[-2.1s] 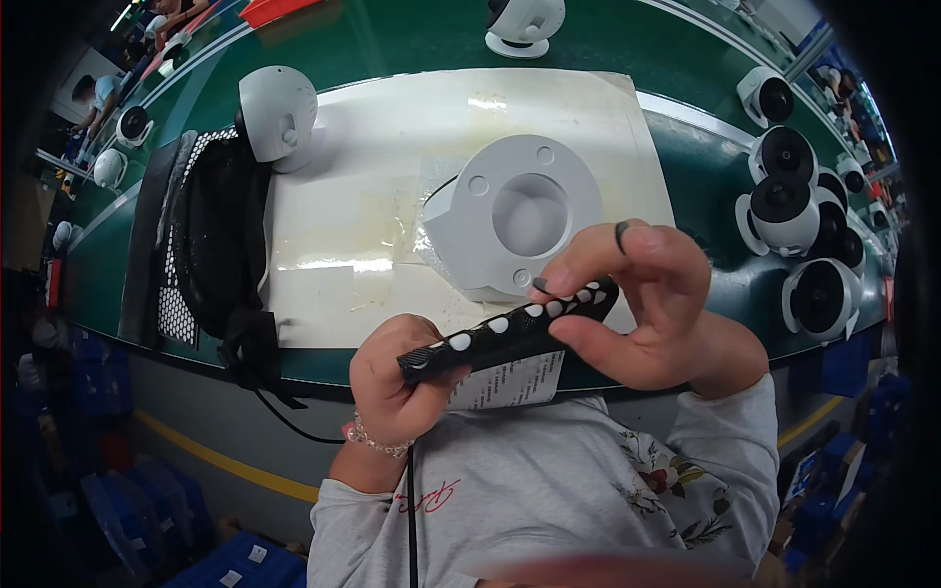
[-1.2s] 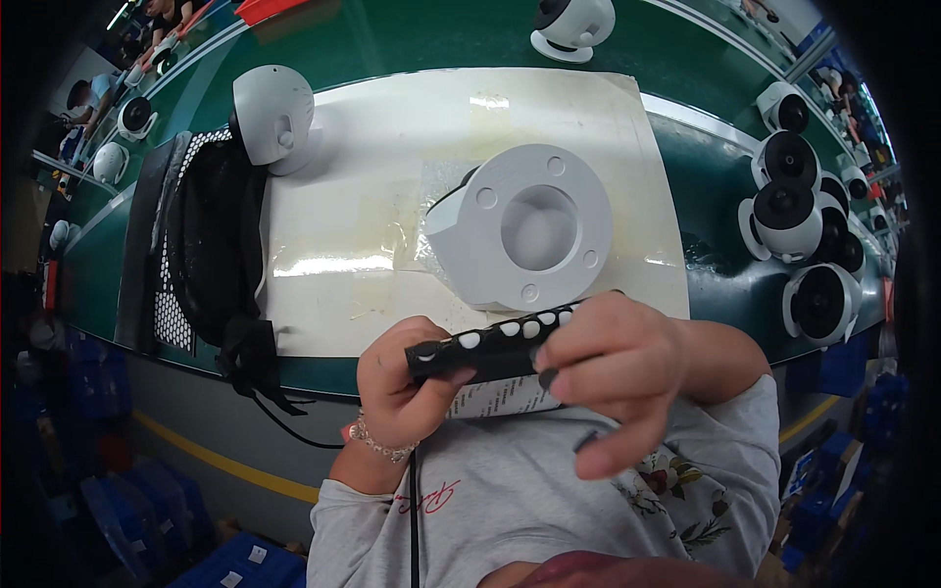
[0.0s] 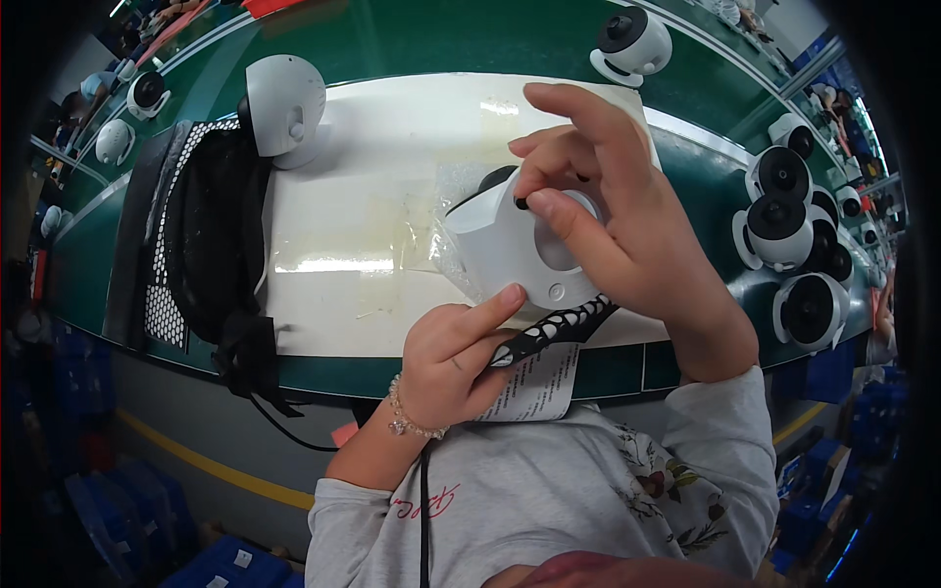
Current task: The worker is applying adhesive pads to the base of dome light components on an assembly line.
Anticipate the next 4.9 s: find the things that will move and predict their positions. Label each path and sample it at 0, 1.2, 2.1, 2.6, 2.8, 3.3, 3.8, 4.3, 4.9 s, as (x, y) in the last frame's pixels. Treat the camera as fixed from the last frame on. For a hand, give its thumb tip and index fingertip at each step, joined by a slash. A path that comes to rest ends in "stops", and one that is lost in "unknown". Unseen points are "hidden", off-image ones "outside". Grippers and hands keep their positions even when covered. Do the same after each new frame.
black adhesive pad sheet: (547, 335) (545, 331) (551, 327) (553, 334) (543, 344) (541, 342) (520, 348) (535, 339) (545, 349)
white dome unit with ring base: (529, 243) (551, 236) (567, 236) (583, 217) (700, 84) (611, 25) (655, 28) stops
white dome unit with ring base: (632, 44) (632, 44) (632, 44) (632, 44) (632, 44) (632, 44) (632, 44) (744, 64) (578, 234)
left hand: (500, 356)/(509, 332) (507, 347)/(505, 323) (504, 346)/(497, 328) (504, 352)/(502, 332) (487, 365)/(492, 345) (491, 363)/(490, 349) (470, 369)/(470, 353) (490, 360)/(482, 339) (501, 368)/(498, 352)
right hand: (559, 205)/(535, 96) (546, 367)/(551, 285) (612, 269)/(612, 253) (633, 210)/(605, 147) (620, 141)/(595, 111) (612, 85)/(595, 76) (681, 87)/(677, 83) (704, 97)/(707, 88) (560, 159)/(542, 156)

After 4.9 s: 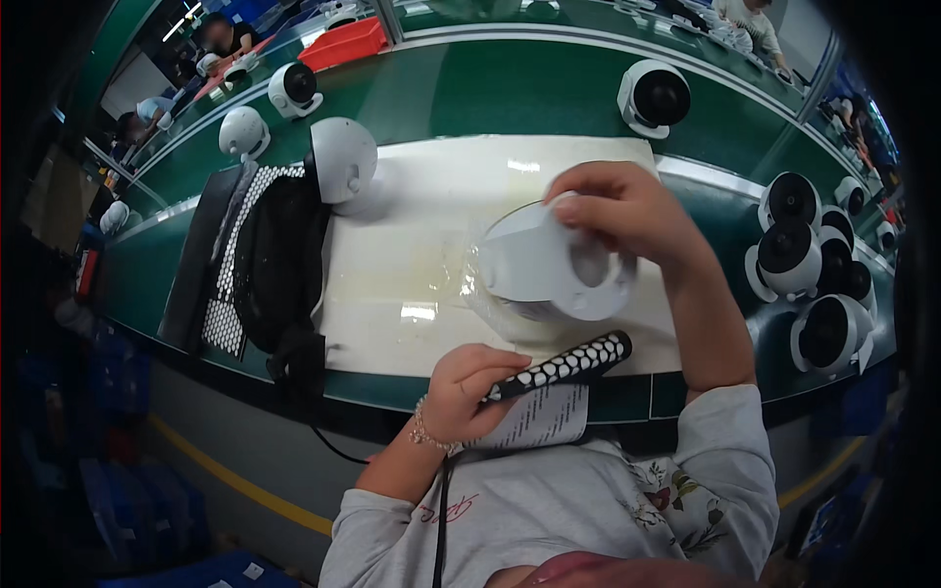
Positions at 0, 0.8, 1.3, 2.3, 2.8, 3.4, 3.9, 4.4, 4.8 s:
black adhesive pad sheet: (556, 372) (529, 381) (534, 383) (525, 384) (560, 355) stops
white dome unit with ring base: (556, 262) (542, 274) (542, 274) (542, 274) (542, 273) (541, 269) (538, 269) (536, 266) (546, 262)
left hand: (517, 389)/(514, 372) (504, 379)/(507, 356) (510, 380)/(503, 367) (519, 385)/(502, 380) (531, 372)/(509, 364) (535, 370)/(516, 357) (539, 368)/(517, 356) (541, 360)/(519, 354) (534, 355)/(526, 335)
right hand: (558, 208)/(548, 206) (520, 397)/(505, 363) (528, 378)/(526, 374) (528, 380)/(505, 373) (593, 237)/(602, 133) (568, 237)/(562, 174) (569, 277)/(554, 239) (559, 309)/(561, 302) (568, 369)/(576, 321)

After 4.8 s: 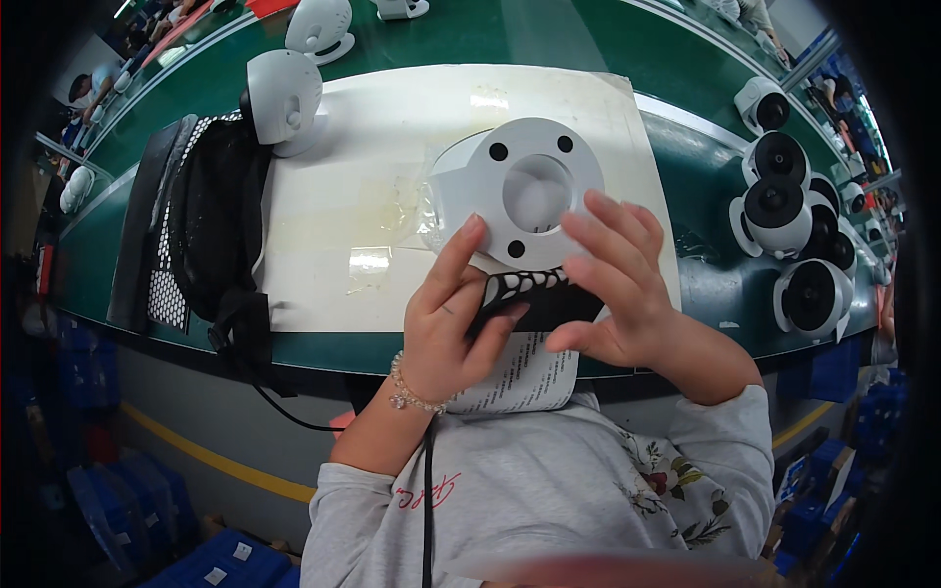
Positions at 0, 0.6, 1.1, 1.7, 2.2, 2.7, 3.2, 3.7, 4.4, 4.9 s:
black adhesive pad sheet: (541, 301) (534, 305) (540, 303) (546, 309) (548, 324) (538, 327) (538, 320) (535, 329) (536, 342) (537, 333)
white dome unit with ring base: (520, 191) (524, 197) (523, 198) (516, 200) (641, 8) (775, 99) stops
white dome unit with ring base: (400, 6) (400, 6) (400, 6) (400, 6) (400, 6) (400, 6) outside (558, 98) (516, 184) (516, 184)
white vented dome unit with ring base: (319, 26) (319, 26) (319, 26) (319, 26) (319, 26) (319, 26) (319, 26) (319, 26) (319, 26) (554, 22)
left hand: (504, 305)/(494, 282) (521, 323)/(475, 321) (512, 313)/(468, 319) (511, 329)/(476, 322) (508, 359)/(499, 325) (498, 361)/(489, 329) (499, 356)/(477, 327) (497, 356)/(487, 329) (485, 375)/(488, 354) (500, 365)/(483, 343)
right hand: (546, 321)/(556, 265) (548, 308)/(552, 292) (586, 253)/(584, 242) (535, 170)/(530, 119) (626, 57)/(633, 54) (526, 33)/(549, 23) (555, 22)/(577, 16) (579, 138)/(606, 112) (463, 167)/(473, 152) (535, 81)/(538, 55)

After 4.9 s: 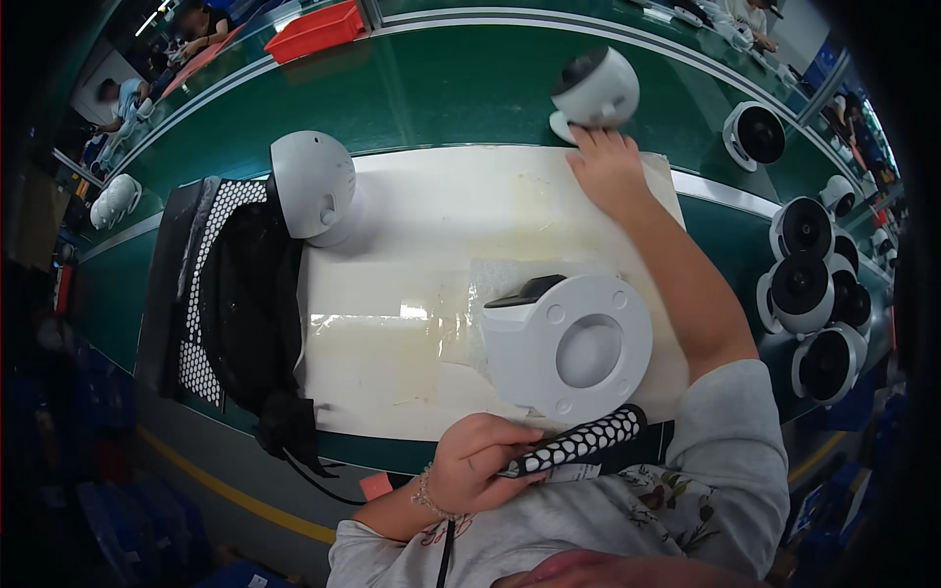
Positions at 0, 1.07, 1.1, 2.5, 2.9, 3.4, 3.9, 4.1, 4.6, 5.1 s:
black adhesive pad sheet: (573, 445) (543, 462) (543, 461) (557, 456) (572, 437) (571, 424) stops
white vented dome unit with ring base: (594, 93) (655, 168) stops
left hand: (539, 472)/(525, 456) (497, 474)/(479, 453) (495, 476)/(480, 455) (509, 468)/(509, 459) (534, 449)/(533, 436) (529, 436)/(534, 424) (531, 435)/(536, 420) stops
right hand: (572, 156)/(574, 125) (604, 451)/(620, 407) (605, 449)/(620, 402) (604, 438)/(611, 464) (648, 292)/(709, 182) (631, 338)/(643, 293) (575, 304)/(549, 239) (594, 335)/(573, 286) (575, 395)/(576, 385) (594, 453)/(615, 394)

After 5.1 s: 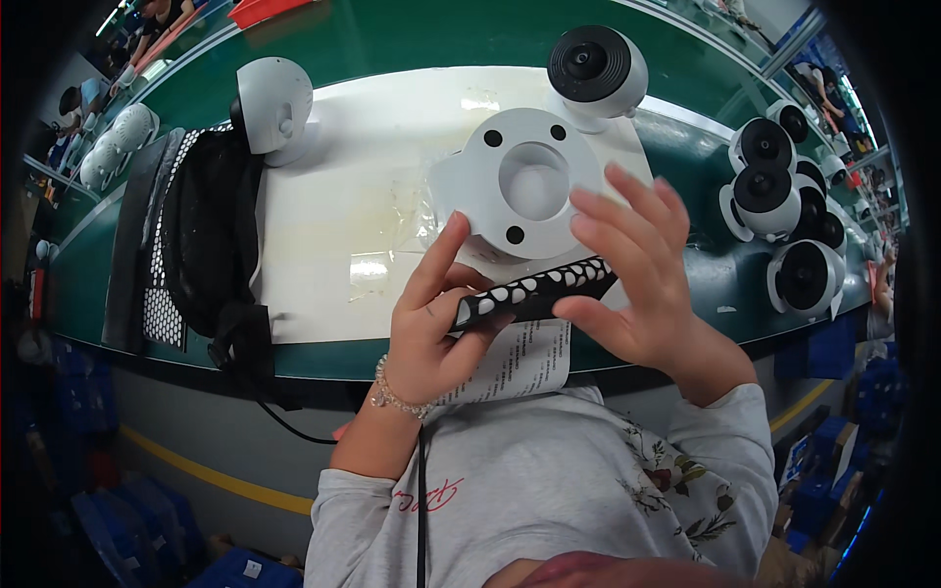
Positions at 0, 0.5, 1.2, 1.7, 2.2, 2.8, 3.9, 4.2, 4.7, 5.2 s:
black adhesive pad sheet: (534, 297) (530, 321) (545, 303) (543, 302) (546, 327) (546, 329) (511, 322) (507, 322) (492, 299) (490, 296)
white dome unit with ring base: (518, 184) (519, 182) (520, 182) (521, 184) (516, 169) (481, 9) (575, 7) stops
white vented dome unit with ring base: (597, 75) (597, 75) (597, 75) (597, 75) (597, 75) (597, 75) (613, 109) (521, 188) stops
left hand: (498, 314)/(496, 293) (505, 324)/(495, 301) (487, 329)/(501, 296) (488, 325)/(496, 296) (490, 351)/(502, 319) (488, 356)/(504, 326) (470, 339)/(459, 310) (460, 339)/(446, 314) (441, 323)/(395, 288) (438, 329)/(416, 314)
right hand: (563, 302)/(573, 230) (559, 317)/(558, 295) (589, 229)/(588, 218) (615, 196)/(600, 152) (552, 151)/(531, 116) (484, 71)/(485, 62) (626, 119)/(638, 93) (547, 151)/(524, 103) (572, 284)/(583, 219) (584, 268)/(607, 235)

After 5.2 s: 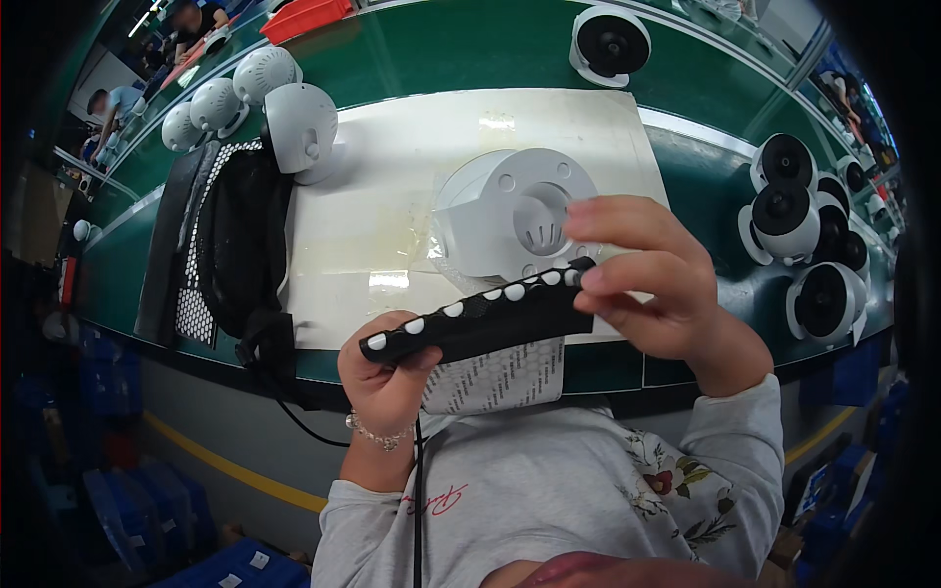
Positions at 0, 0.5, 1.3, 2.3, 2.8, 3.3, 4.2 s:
black adhesive pad sheet: (482, 319) (494, 318) (517, 324) (539, 315) (541, 312) (537, 312) (522, 317)
left hand: (438, 346)/(419, 331) (457, 345)/(433, 342) (485, 356)/(463, 347) (497, 334)/(489, 315) stops
right hand: (574, 295)/(586, 266) (584, 323)/(610, 334) (560, 371)/(554, 409) (538, 189)/(538, 83) (525, 188)/(516, 103) (553, 280)/(553, 266) (535, 331)/(532, 293)

